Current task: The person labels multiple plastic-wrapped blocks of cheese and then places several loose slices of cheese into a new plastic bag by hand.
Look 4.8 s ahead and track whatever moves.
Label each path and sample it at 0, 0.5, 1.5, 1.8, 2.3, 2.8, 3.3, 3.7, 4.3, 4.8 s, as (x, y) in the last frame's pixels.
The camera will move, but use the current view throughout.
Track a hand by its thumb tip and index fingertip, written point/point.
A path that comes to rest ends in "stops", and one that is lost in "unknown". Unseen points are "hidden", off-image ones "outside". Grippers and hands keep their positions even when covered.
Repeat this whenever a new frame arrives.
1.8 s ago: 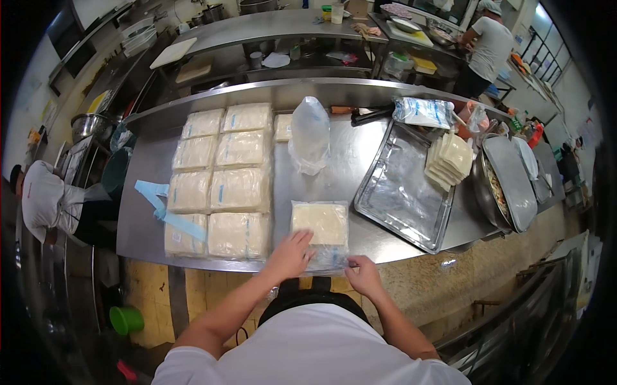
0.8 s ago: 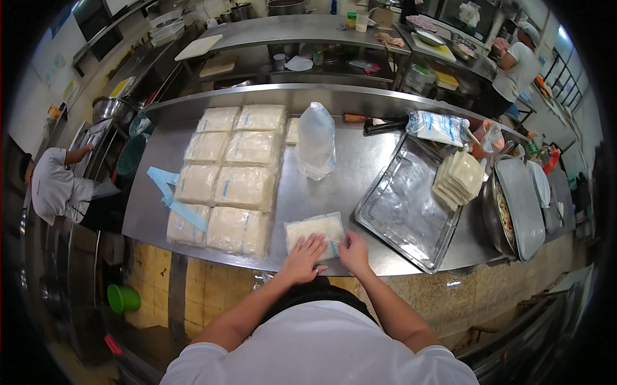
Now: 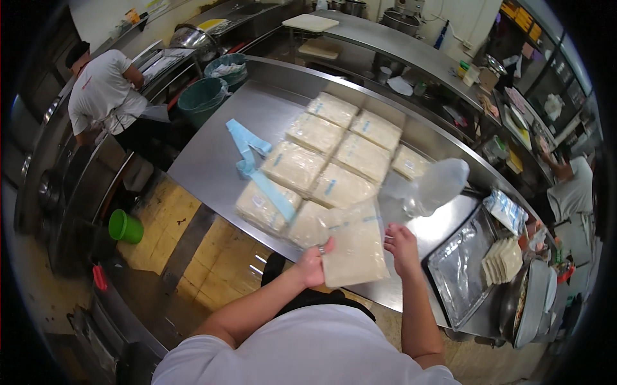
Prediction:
plastic-wrapped cheese block: (354, 248) (271, 226) (306, 233) (306, 237) (310, 242) (342, 234) stops
blue-backed label strip: (252, 169) (292, 179) (283, 179) (283, 180) (283, 193) (284, 206) (267, 197) (315, 225) (302, 212) (308, 219)
left hand: (330, 235)/(351, 238) (248, 219)/(269, 212) (285, 228)/(285, 221) (283, 233)/(283, 226) (290, 233)/(288, 230) (281, 220)/(279, 224) (271, 186)/(275, 184) (329, 247)/(333, 249) (294, 192)/(307, 194) (310, 214)/(317, 222)
right hand: (393, 225)/(388, 222) (343, 219)/(346, 216) (337, 219)/(340, 219) (340, 225)/(341, 224) (333, 237)/(336, 237) (324, 255)/(324, 247) (327, 277)/(328, 276) (319, 217)/(316, 216) (316, 231)/(322, 220) (313, 234)/(317, 220)

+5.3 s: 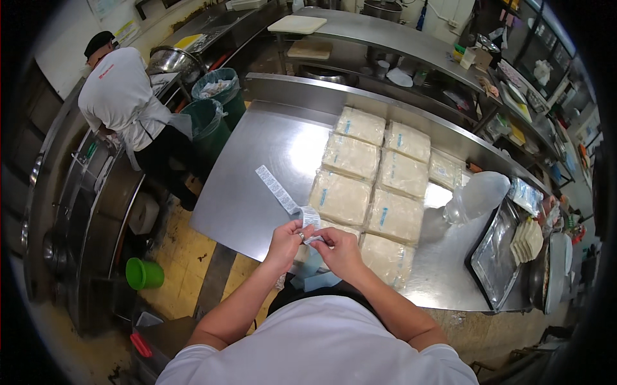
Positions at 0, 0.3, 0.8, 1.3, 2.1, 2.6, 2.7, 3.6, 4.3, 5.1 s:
blue-backed label strip: (309, 224) (309, 226) (240, 209) (319, 218) (322, 222) (316, 223) (315, 222) (303, 207) (308, 211) (290, 196)
small white label: hidden hidden hidden hidden hidden hidden (323, 226) (346, 180) stops
small white label: hidden hidden hidden hidden hidden hidden hidden hidden (314, 208) (341, 134)
left hand: (311, 224)/(314, 223) (308, 227)/(311, 226) (229, 190)/(233, 189) (315, 215)/(322, 222) (323, 210)/(327, 224) (318, 207)/(321, 223) (311, 204)/(318, 217) (308, 199)/(315, 201) (306, 195)/(312, 201) (280, 181)/(286, 182)
right hand: (314, 241)/(317, 230) (317, 244)/(315, 240) (349, 228)/(357, 218) (325, 226)/(328, 209) (333, 223)/(331, 214) (330, 224)/(330, 219) (331, 225)/(329, 222) (317, 207)/(314, 188) (317, 207)/(314, 197) (343, 128)/(347, 127)

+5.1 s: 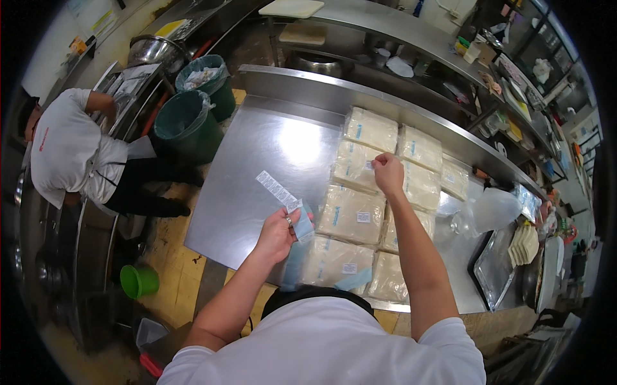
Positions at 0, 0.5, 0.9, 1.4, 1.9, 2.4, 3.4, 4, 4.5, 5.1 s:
blue-backed label strip: (302, 221) (297, 223) (305, 226) (304, 229) (299, 224) (309, 221) (316, 247) (330, 239) (344, 250) (347, 257)
small white label: hidden hidden (309, 239) (312, 245) (382, 141) (377, 136) stops
small white label: hidden hidden hidden hidden hidden hidden (320, 260) (414, 226) (418, 230) (418, 230)
left hand: (295, 205)/(301, 206) (295, 205)/(300, 201) (308, 214)/(310, 218) (307, 218)/(308, 220) (300, 218)/(305, 216) (312, 225)/(313, 213) (316, 223)/(319, 232) (334, 232)/(336, 235) (344, 235)/(349, 242) (347, 241)/(351, 249)
right hand: (374, 158)/(378, 158) (339, 199)/(342, 183) (316, 235)/(316, 226) (317, 246)/(315, 243) (383, 138)/(386, 141) (390, 126)/(399, 120) (328, 258)/(328, 257) (424, 222)/(431, 218) (353, 250)/(354, 240) (353, 260)/(357, 251)

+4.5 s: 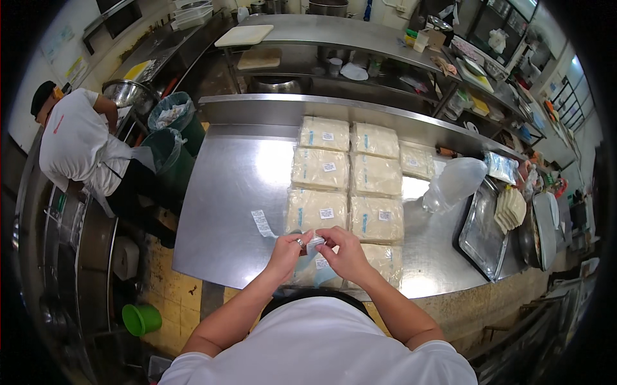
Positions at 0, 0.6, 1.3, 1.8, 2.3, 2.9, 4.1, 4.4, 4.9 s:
blue-backed label strip: (311, 245) (315, 252) (308, 240) (322, 242) (322, 245) (311, 236) (308, 228) (307, 236) (310, 233)
small white label: hidden (320, 250) (361, 260) (382, 265) stops
small white label: hidden hidden hidden hidden (328, 253) (331, 236) (383, 172) stops
left hand: (310, 232)/(316, 238) (314, 238)/(320, 244) (307, 225)/(312, 230) (325, 244)/(327, 241) (324, 236)/(330, 242) (309, 221)/(314, 227) (314, 227)/(316, 224) (306, 224)/(311, 227) (311, 224)/(315, 226)
right hand: (318, 244)/(318, 234) (321, 254)/(322, 244) (365, 261)/(368, 259) (394, 259)/(410, 249) (335, 249)/(335, 240) (333, 239)/(334, 235) (319, 230)/(319, 215) (314, 237)/(314, 222) (322, 238)/(321, 234)

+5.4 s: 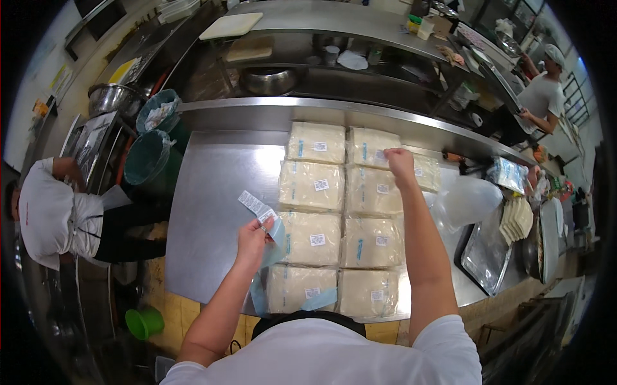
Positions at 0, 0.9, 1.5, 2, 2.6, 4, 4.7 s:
blue-backed label strip: (276, 231) (262, 254) (267, 248) (249, 268) (244, 271) (242, 259) (238, 253)
left hand: (271, 215)/(276, 217) (243, 238)/(241, 235) (263, 215)/(250, 212) (245, 227)/(243, 220) (243, 246)/(241, 231) (264, 242)/(269, 242) (251, 238)/(251, 238)
right hand: (386, 148)/(386, 150) (375, 241)/(383, 230) (368, 310)/(377, 301) (388, 275)/(393, 266) (284, 244)/(272, 235) (304, 235)/(305, 228) (299, 239)/(299, 227)

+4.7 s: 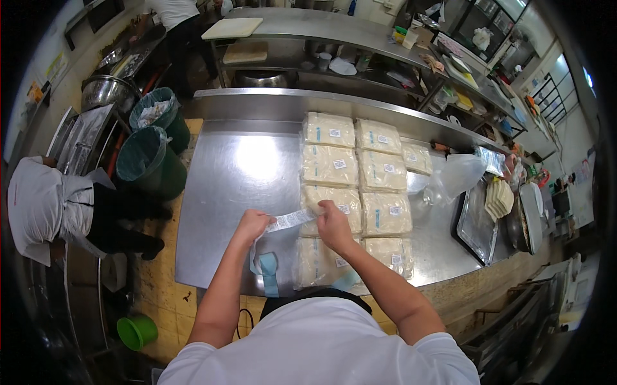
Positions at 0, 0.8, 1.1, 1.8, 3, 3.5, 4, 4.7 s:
blue-backed label strip: (263, 231) (238, 252) stops
clear plastic bag: hidden hidden (452, 175) (480, 214) (435, 250) (430, 221) (432, 235) (472, 237)
metal baking tray: (477, 218) (477, 218) (477, 218) (477, 218) (459, 218) (463, 210) (460, 199) (481, 199)
stack of loose cheese slices: (498, 198) (498, 198) (498, 198) (498, 198) (498, 198) (500, 213) (491, 213) (491, 212)
blue-and-white packet of bags: (491, 162) (491, 162) (491, 162) (491, 162) (491, 162) (493, 161) (493, 164) (501, 169)
left hand: (273, 218)/(272, 219) (358, 235)/(357, 229) (394, 255)/(392, 250) (439, 243)/(448, 231) (442, 254)/(431, 251) (438, 217)/(430, 219) (443, 231)/(433, 225) (475, 243)/(473, 228)
right hand: (324, 213)/(324, 202) (471, 161)/(478, 151) (467, 150)/(467, 150) (517, 202)/(512, 203) (468, 258)/(469, 262) (463, 246)/(459, 249) (449, 228)/(444, 231) (495, 225)/(498, 205)

